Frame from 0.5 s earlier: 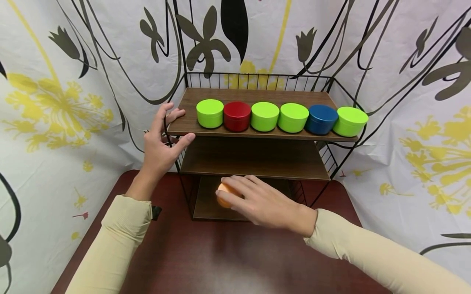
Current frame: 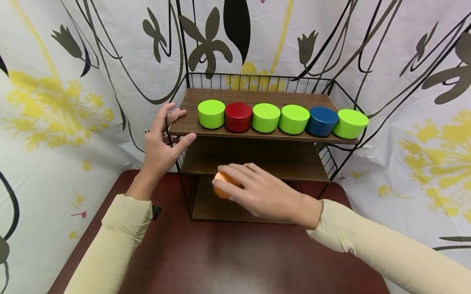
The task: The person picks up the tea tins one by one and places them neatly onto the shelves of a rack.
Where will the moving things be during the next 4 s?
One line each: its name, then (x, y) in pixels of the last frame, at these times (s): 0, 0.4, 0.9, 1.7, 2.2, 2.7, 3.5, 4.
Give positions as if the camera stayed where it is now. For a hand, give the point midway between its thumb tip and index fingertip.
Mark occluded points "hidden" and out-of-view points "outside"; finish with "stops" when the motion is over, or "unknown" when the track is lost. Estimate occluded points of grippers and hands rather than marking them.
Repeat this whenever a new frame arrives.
orange round tea tin: (224, 185) (219, 173) (207, 154) (188, 117) (182, 115) (181, 116) (184, 116) (185, 116)
right hand: (227, 192) (221, 180) (209, 160) (188, 122) (181, 117) (181, 117) (182, 116) (214, 98)

